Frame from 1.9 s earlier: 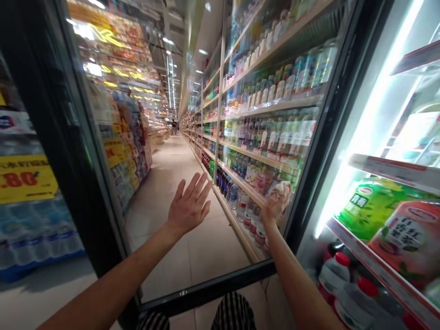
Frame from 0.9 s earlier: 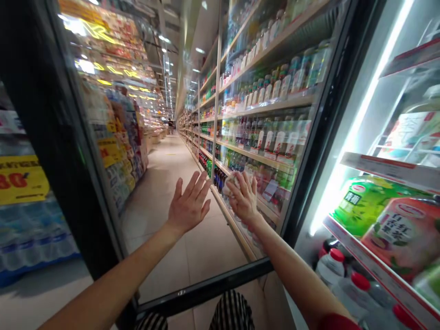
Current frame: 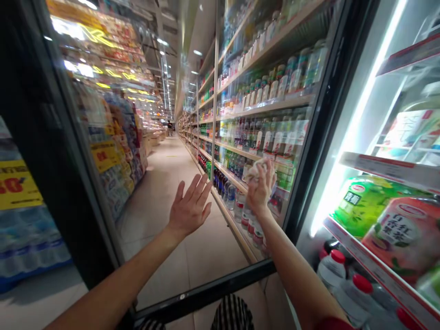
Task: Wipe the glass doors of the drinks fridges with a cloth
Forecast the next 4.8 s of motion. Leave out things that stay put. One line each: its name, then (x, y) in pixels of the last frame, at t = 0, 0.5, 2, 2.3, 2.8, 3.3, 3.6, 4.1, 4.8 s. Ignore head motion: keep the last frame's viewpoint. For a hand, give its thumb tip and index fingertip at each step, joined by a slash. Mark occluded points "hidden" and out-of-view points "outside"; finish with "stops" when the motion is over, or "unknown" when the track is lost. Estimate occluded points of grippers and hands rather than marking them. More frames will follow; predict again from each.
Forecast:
white wiping cloth: (261, 172) (268, 170) (280, 169) (277, 170) (259, 175) (257, 180) (268, 169) (242, 201) (239, 212)
left hand: (209, 202)/(212, 183) (209, 202)/(213, 182) (216, 197)/(220, 179) (215, 197)/(220, 178) (215, 197)/(220, 178) (218, 197)/(222, 178) (219, 186)/(224, 165) (216, 198)/(221, 180) (212, 210)/(219, 192)
right hand: (246, 184)/(249, 169) (254, 183)/(259, 167) (265, 180)/(269, 164) (262, 182)/(266, 167) (250, 185)/(252, 171) (259, 182)/(259, 170) (260, 179)/(262, 165) (239, 206)/(239, 192) (240, 214)/(239, 200)

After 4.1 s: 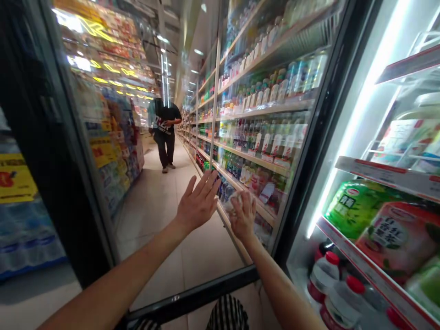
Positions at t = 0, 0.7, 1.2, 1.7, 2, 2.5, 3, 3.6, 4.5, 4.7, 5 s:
white wiping cloth: (241, 202) (238, 213) (264, 206) (243, 207) (259, 198) (242, 201) (270, 192) (235, 200) (238, 180) (182, 219) (181, 209)
black-framed glass fridge door: (195, 145) (194, 150) (198, 150) (198, 152) (199, 153) (201, 152) (200, 151) (199, 150) (196, 149) (200, 150) (195, 145)
left hand: (216, 199)/(222, 181) (212, 211)/(220, 193) (211, 218)/(220, 202) stops
right hand: (238, 207)/(238, 194) (238, 215)/(239, 201) (249, 216)/(255, 203) (241, 214)/(243, 201) (249, 209)/(254, 195) (240, 206)/(241, 192) (254, 203)/(261, 190) (236, 205)/(235, 192) (221, 199)/(222, 183) (188, 222)/(175, 214) (181, 223)/(171, 210)

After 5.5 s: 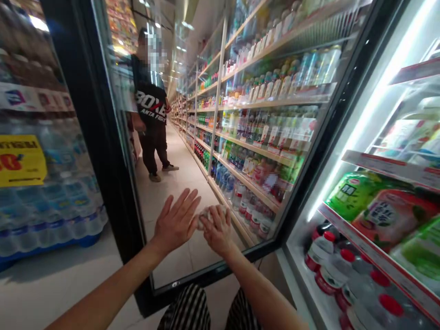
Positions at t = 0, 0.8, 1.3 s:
white wiping cloth: (208, 218) (257, 197) (276, 173)
black-framed glass fridge door: (221, 139) (216, 144) (212, 143)
left hand: (195, 214)/(201, 197) (237, 217)/(246, 204) (233, 214)/(243, 201)
right hand: (214, 219)/(208, 209) (257, 201)/(258, 190) (269, 183)/(271, 171)

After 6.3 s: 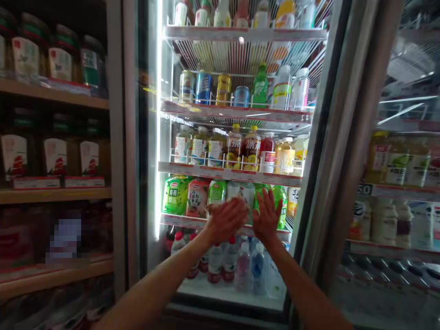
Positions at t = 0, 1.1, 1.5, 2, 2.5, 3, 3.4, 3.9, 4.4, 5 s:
white wiping cloth: (230, 212) (195, 202) (225, 220) (224, 215) (189, 193) (225, 214) (258, 206) (252, 244) (281, 205) (240, 238)
left hand: (225, 211)/(231, 200) (205, 211)/(202, 196) (217, 223)/(221, 211) (224, 223)/(236, 215) (205, 203)/(202, 189) (224, 221)/(217, 202) (220, 225)/(208, 203) (219, 225)/(211, 205) (220, 225)/(211, 205) (213, 225)/(211, 207)
right hand: (257, 210)/(258, 194) (252, 219)/(251, 204) (251, 220)/(251, 206) (251, 221)/(251, 206) (249, 213)/(253, 198) (221, 222)/(219, 208) (255, 215)/(253, 204) (258, 236)/(249, 233) (267, 219)/(266, 210) (243, 237)/(234, 232)

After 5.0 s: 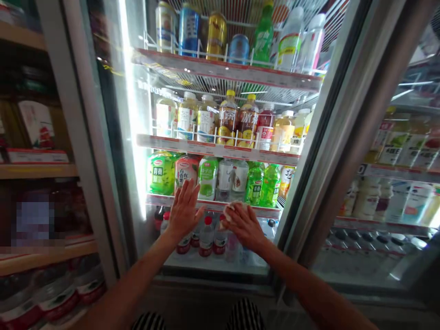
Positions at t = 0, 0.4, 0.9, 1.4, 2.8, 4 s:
white wiping cloth: (232, 216) (212, 213) (182, 155) (136, 195) (241, 182) (250, 179)
left hand: (204, 204)/(200, 185) (177, 208)/(170, 190) (144, 198)/(140, 179) (118, 199)/(119, 180) (207, 173)/(201, 152) (211, 167)/(205, 146)
right hand: (236, 216)/(226, 211) (215, 214)/(204, 207) (175, 185)/(168, 172) (137, 200)/(131, 197) (247, 180)/(237, 176) (248, 186)/(243, 175)

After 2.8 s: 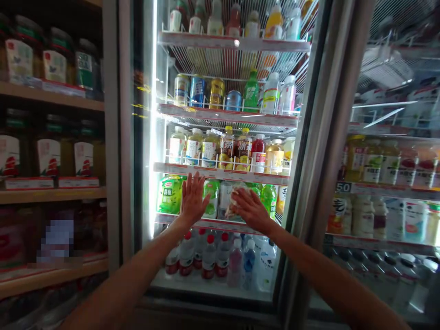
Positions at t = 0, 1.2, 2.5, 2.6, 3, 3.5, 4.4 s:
white wiping cloth: (236, 201) (245, 198) (269, 181) (267, 187) (262, 206) (243, 211) (201, 185)
left hand: (209, 193)/(204, 176) (212, 189)/(207, 172) (210, 204)/(209, 187) (210, 204)/(209, 187) (224, 225)/(232, 212) (233, 226)/(237, 210) (208, 196)/(211, 185)
right hand: (242, 199)/(233, 196) (243, 204)/(238, 195) (259, 207)/(252, 195) unknown

